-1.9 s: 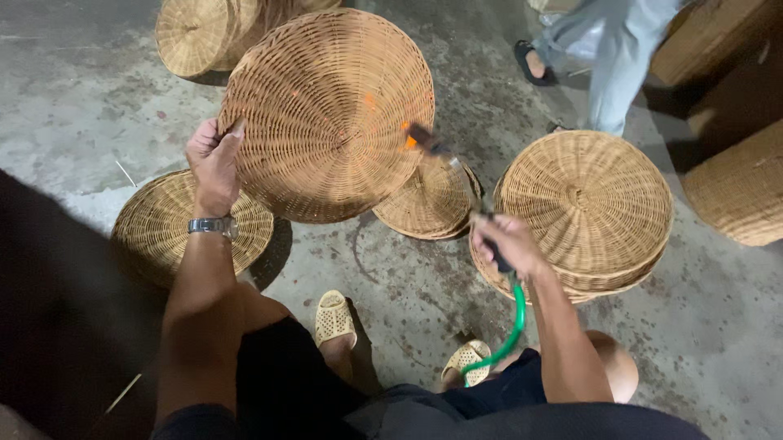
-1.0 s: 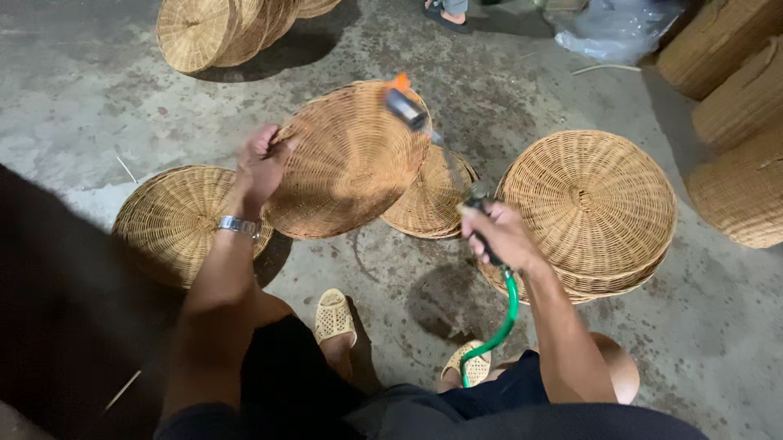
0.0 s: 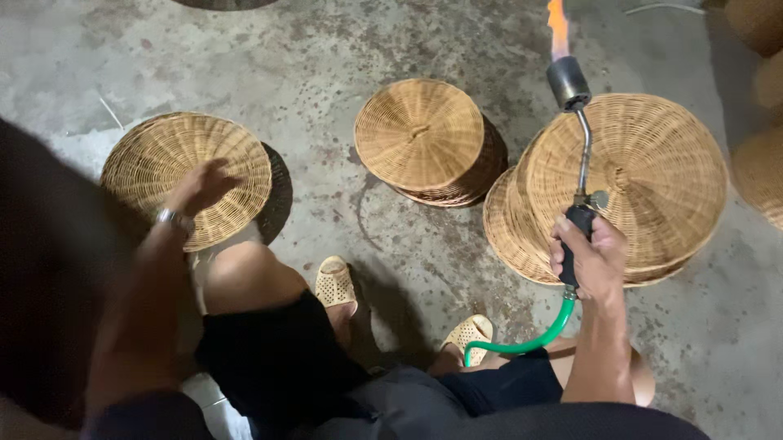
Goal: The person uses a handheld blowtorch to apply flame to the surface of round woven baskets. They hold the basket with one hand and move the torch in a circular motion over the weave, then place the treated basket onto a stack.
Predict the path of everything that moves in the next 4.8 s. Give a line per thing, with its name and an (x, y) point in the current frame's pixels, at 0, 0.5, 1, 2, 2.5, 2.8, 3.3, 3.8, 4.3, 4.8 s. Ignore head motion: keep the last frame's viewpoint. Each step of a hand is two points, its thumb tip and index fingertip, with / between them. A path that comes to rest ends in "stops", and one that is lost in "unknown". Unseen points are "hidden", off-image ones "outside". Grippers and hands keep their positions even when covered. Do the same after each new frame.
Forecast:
blowtorch with green hose: (584, 171) (554, 151) (557, 149) (396, 194) (433, 172) (434, 167) (472, 168) (474, 178) (502, 163) (505, 138)
round woven basket lid: (186, 180) (162, 181) (162, 160) (249, 50) (338, 60) (359, 60) (376, 63) (366, 52) (372, 76) (373, 96)
left hand: (247, 175)/(231, 161) (181, 251)/(174, 253) (182, 220)/(188, 236) (163, 72)/(169, 76) (213, 48)/(223, 55) (242, 54)/(250, 60) (256, 60)/(266, 64) (239, 59)/(248, 62) (251, 65)/(259, 67) (265, 69)/(269, 82)
right hand: (563, 221)/(562, 218) (542, 212)/(542, 203) (539, 203)/(538, 198) (418, 231)/(426, 238) (437, 219)/(446, 233) (435, 218)/(445, 233) (459, 211)/(461, 226) (475, 216)/(474, 232) (496, 197)/(494, 217) (494, 176)/(493, 195)

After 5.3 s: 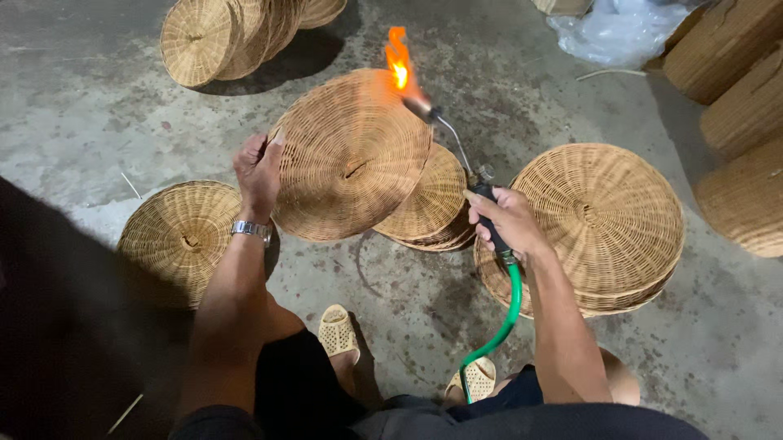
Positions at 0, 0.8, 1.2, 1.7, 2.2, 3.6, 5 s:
blowtorch with green hose: (469, 174) (444, 191) (445, 175) (453, 186) (429, 194) (532, 112) (436, 202)
round woven basket lid: (349, 156) (346, 157) (332, 172) (336, 171) (348, 138) (392, 130) (357, 174)
left hand: (279, 137)/(274, 151) (289, 131)/(279, 154) (309, 146)/(301, 143) (303, 148)/(292, 148) (266, 136)/(267, 146) (268, 138)/(252, 116) (322, 163)/(318, 152)
right hand: (472, 193)/(476, 213) (438, 218)/(445, 237) (454, 209)/(474, 225) (452, 218)/(463, 233) (432, 232)/(439, 245) (486, 163)/(506, 161) (451, 241)/(468, 259)

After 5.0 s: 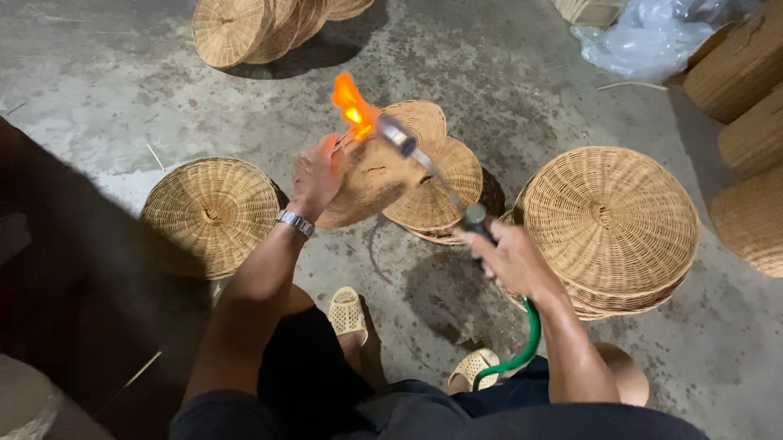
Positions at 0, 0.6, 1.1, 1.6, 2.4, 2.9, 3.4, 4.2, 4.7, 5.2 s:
blowtorch with green hose: (453, 196) (453, 197) (448, 208) (455, 206) (470, 193) (484, 207) (498, 188) (483, 196) (481, 188) (462, 188)
round woven basket lid: (373, 165) (375, 158) (378, 118) (362, 101) (348, 88) (351, 94) (358, 114) (360, 151) (359, 159) (354, 173)
left hand: (340, 152)/(337, 141) (326, 139)/(313, 151) (297, 125)/(301, 125) (275, 120)/(281, 122) (257, 118)/(262, 108) (259, 117)/(264, 114) (270, 123)/(273, 121) (299, 130)/(294, 140) (308, 132)/(287, 150) (321, 144)/(313, 143)
right hand: (465, 235)/(481, 254) (464, 230)/(473, 247) (454, 247)/(461, 264) (459, 241)/(465, 259) (468, 225)/(471, 247) (487, 229)/(493, 253) (493, 211)/(497, 236) (479, 210)/(489, 234) (479, 212)/(488, 235) (460, 209)/(472, 231)

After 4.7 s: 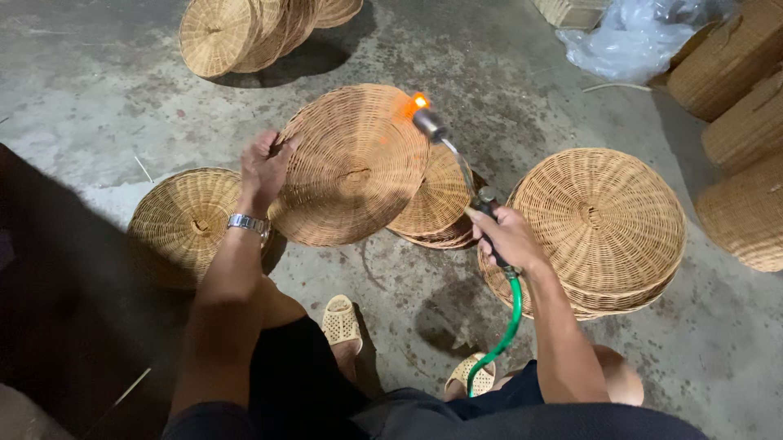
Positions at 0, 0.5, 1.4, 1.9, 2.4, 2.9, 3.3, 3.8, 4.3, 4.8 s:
blowtorch with green hose: (471, 189) (452, 191) (428, 216) (429, 228) (485, 226) (502, 227) (432, 225) (443, 202) (442, 207) (459, 197)
round woven basket lid: (349, 165) (345, 178) (348, 185) (352, 184) (350, 239) (361, 241) (352, 197) (357, 186) (338, 173) (344, 160)
left hand: (297, 139)/(276, 158) (311, 150)/(302, 150) (316, 158)/(315, 151) (301, 145)/(303, 138) (343, 212)/(337, 197) (347, 220)/(350, 200) (324, 173)/(318, 178) (320, 161)/(315, 166) (305, 157)/(303, 151) (274, 140)/(274, 147)
right hand: (469, 214)/(479, 237) (451, 211)/(463, 233) (435, 244)/(448, 262) (434, 251)/(443, 267) (481, 248)/(485, 267) (496, 250)/(499, 268) (444, 260)/(452, 276) (441, 236)/(450, 258) (454, 236)/(464, 257) (465, 227)/(475, 252)

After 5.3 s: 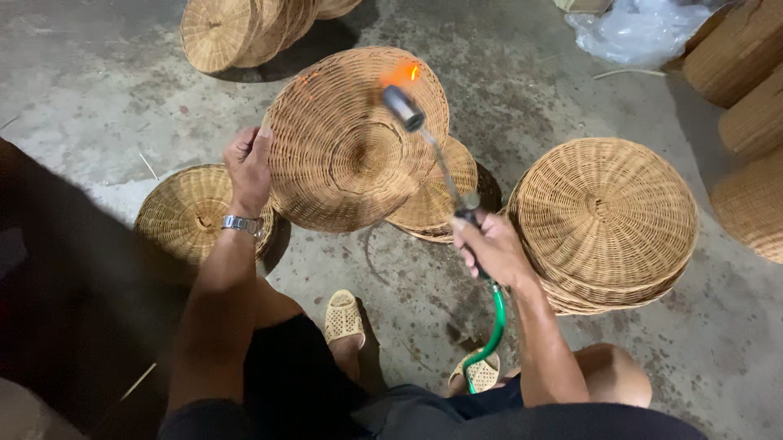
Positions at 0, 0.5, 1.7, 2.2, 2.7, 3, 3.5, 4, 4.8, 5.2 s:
blowtorch with green hose: (451, 186) (488, 181) (451, 173) (457, 222) (441, 238) (420, 220) (478, 207) (472, 187) (463, 156) (442, 207)
round woven basket lid: (355, 139) (341, 132) (343, 123) (322, 100) (311, 88) (333, 95) (315, 101) (352, 95) (419, 236) (358, 170)
left hand: (264, 131)/(273, 138) (243, 128)/(253, 136) (237, 125)/(251, 130) (212, 127)/(228, 120) (212, 122)/(227, 115) (231, 119)/(245, 122) (202, 123)/(220, 117) (227, 128)/(249, 111) (365, 195)/(365, 179) (304, 155)/(305, 158)
right hand: (452, 225)/(458, 244) (492, 214)/(498, 237) (459, 202)/(470, 226) (467, 252)/(477, 272) (451, 268)/(460, 286) (433, 256)/(444, 273) (487, 239)/(489, 259) (454, 203)/(456, 196) (471, 217)/(475, 194) (459, 242)/(465, 261)

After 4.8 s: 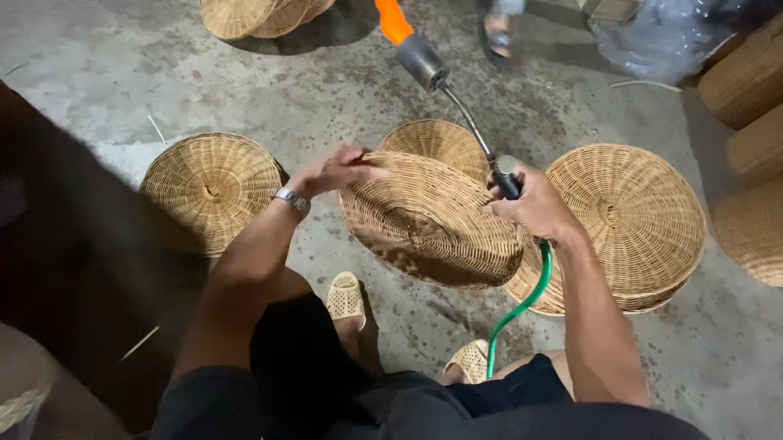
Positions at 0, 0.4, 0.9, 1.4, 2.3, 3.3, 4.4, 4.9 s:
blowtorch with green hose: (483, 144) (458, 194) (477, 174) (438, 196) (497, 165) (493, 146) (458, 236) (461, 205)
round woven basket lid: (429, 221) (372, 151) (362, 144) (360, 115) (348, 115) (350, 97) (343, 70) (349, 79)
left hand: (379, 176)/(379, 160) (319, 131)/(320, 133) (304, 126)/(307, 134) (285, 106)/(282, 128) (266, 103)/(272, 112) (253, 101)/(261, 105) (238, 90)/(249, 89) (248, 92)/(259, 98)
right hand: (486, 206)/(491, 184) (472, 230)/(476, 250) (471, 196)/(474, 221) (446, 226)/(451, 244) (493, 183)/(499, 208) (492, 170)/(496, 196) (466, 259)/(466, 278) (463, 230)/(464, 253)

